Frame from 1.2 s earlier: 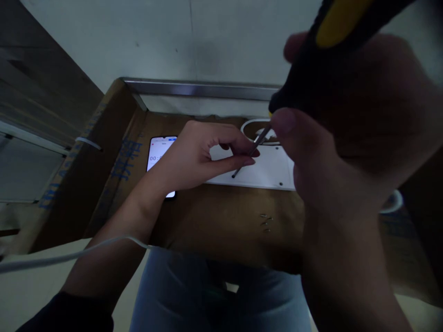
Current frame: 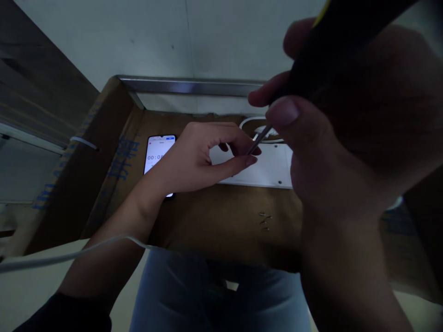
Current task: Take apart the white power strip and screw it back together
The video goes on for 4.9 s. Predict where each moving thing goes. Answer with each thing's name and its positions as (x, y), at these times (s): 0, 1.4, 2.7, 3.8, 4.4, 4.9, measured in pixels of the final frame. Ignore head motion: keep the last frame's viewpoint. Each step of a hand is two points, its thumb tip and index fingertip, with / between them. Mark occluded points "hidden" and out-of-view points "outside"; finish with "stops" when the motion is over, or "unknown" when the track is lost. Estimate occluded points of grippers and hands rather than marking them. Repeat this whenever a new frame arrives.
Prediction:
black and yellow screwdriver: (300, 77) (303, 78) (275, 84) (304, 121) (317, 126) (323, 124)
left hand: (260, 160)/(251, 163) (260, 163)/(249, 164) (259, 164)/(237, 161) (230, 186)/(244, 154) stops

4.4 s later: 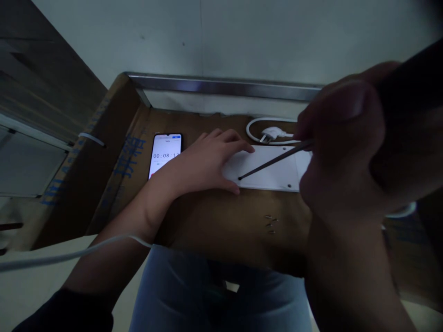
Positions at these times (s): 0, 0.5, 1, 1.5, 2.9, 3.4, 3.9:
black and yellow screwdriver: (353, 127) (361, 125) (353, 100) (319, 89) hidden hidden hidden
left hand: (237, 189)/(251, 155) (238, 188)/(252, 157) (257, 174)/(267, 166) (269, 172)/(260, 164) (238, 186)/(249, 151) (237, 186)/(248, 150) (239, 186)/(254, 152)

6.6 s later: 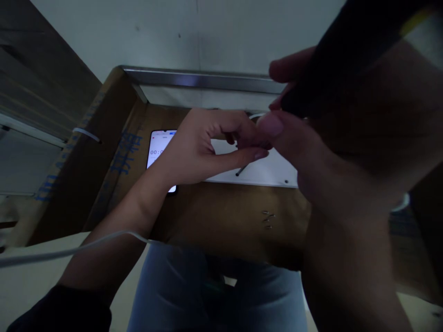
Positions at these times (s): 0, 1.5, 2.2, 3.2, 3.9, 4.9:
black and yellow screwdriver: (303, 94) (303, 96) (300, 96) (299, 97) (291, 96) (295, 95)
left hand: (266, 154)/(248, 159) (265, 157)/(264, 153) (268, 156)/(266, 150) (268, 155)/(259, 154) (266, 154)/(253, 154) (275, 163)/(250, 150)
right hand: (265, 125)/(287, 95) (268, 120)/(295, 74) (277, 116)/(291, 77) (280, 111)/(295, 62) (274, 112)/(327, 57) (271, 105)/(307, 77)

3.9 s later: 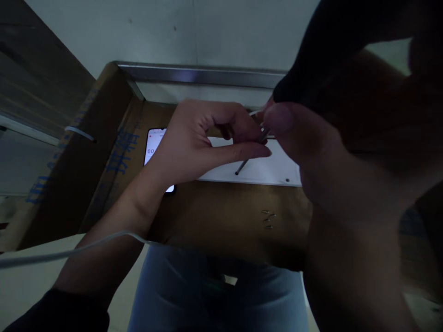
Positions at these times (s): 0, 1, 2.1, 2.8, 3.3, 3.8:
black and yellow screwdriver: (294, 88) (299, 86) (298, 84) (325, 71) (251, 100) (243, 108)
left hand: (267, 152)/(253, 152) (277, 162)/(250, 148) (273, 153)/(253, 152) (236, 94)/(234, 117) (227, 92)/(223, 120) (226, 83)/(225, 115)

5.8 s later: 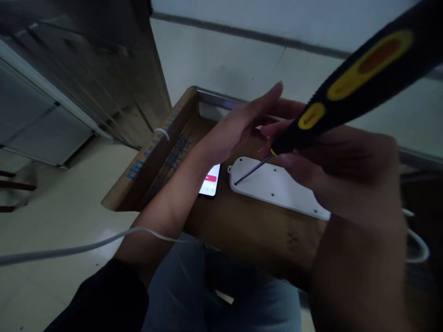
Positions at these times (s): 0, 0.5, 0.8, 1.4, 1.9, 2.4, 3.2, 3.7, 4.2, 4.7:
black and yellow screwdriver: (294, 135) (293, 129) (308, 129) (305, 116) (309, 107) (295, 105) (311, 120) (308, 105) (303, 117) (298, 123)
right hand: (274, 168)/(271, 132) (272, 168)/(275, 132) (273, 158)/(325, 108) (276, 153)/(285, 134) (259, 163)/(282, 145) (255, 167)/(277, 145) (258, 167)/(269, 149) (264, 163)/(292, 147) (258, 164)/(278, 148) (257, 164)/(285, 145)

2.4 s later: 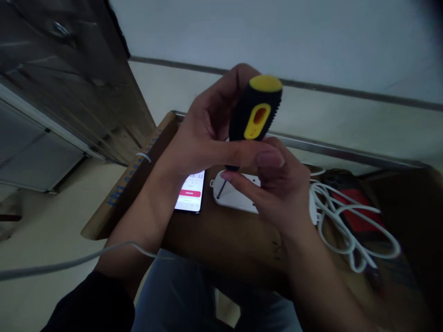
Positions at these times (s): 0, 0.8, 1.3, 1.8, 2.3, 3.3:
black and yellow screwdriver: (241, 136) (253, 149) (246, 139) (248, 146) (250, 149) (257, 152)
left hand: (270, 166)/(269, 120) (267, 144)/(310, 108) (285, 156)/(283, 112) (245, 90)/(259, 81) (234, 75)/(253, 64) (178, 113)/(212, 114)

